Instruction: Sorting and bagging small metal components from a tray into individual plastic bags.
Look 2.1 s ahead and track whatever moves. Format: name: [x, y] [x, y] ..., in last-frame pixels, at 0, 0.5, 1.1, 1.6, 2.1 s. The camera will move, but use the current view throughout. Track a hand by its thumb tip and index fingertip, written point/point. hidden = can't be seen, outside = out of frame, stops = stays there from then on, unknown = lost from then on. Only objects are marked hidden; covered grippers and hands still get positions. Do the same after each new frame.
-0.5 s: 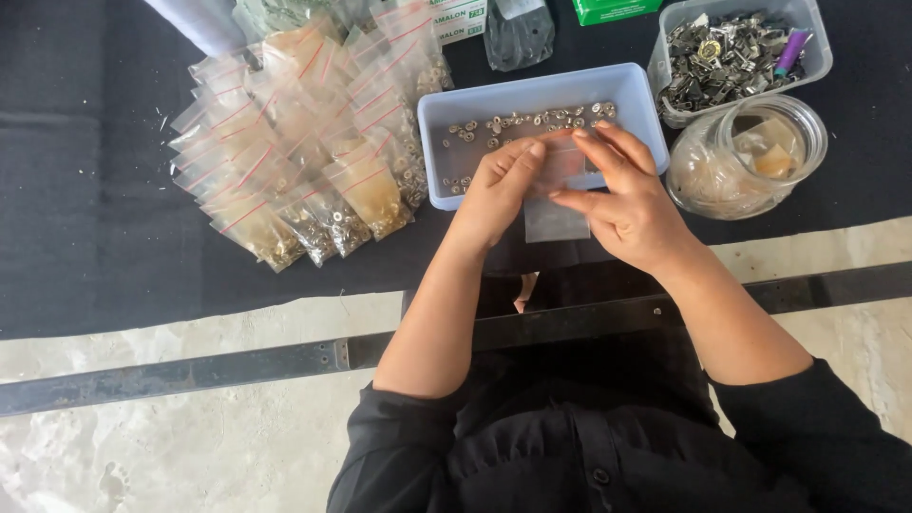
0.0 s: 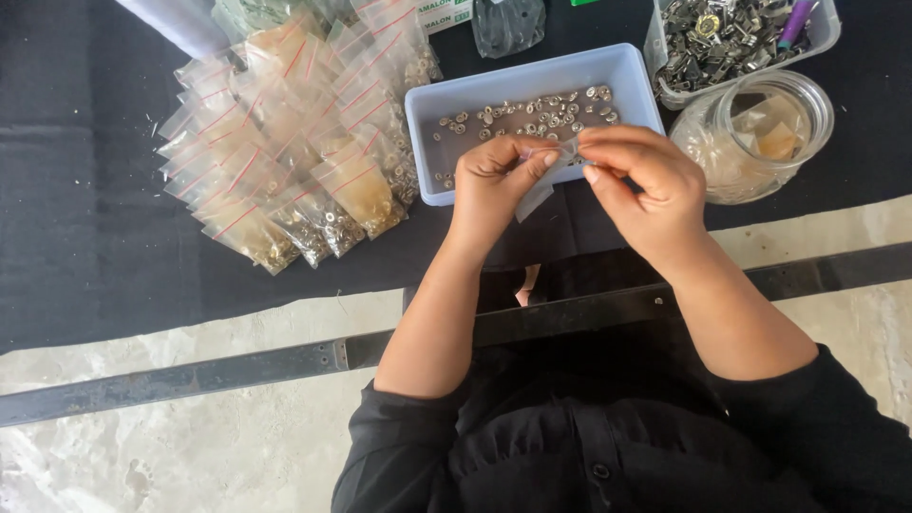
small clear zip bag: [547, 178] [556, 172] [541, 249] [530, 236] [471, 152]
left hand: [562, 155]/[559, 146] [579, 170]/[578, 152] [577, 250]/[612, 217] [554, 233]/[583, 205] [453, 144]/[466, 97]
right hand: [576, 165]/[578, 148] [579, 175]/[568, 161] [586, 263]/[564, 246] [570, 241]/[543, 221] [589, 97]/[572, 87]

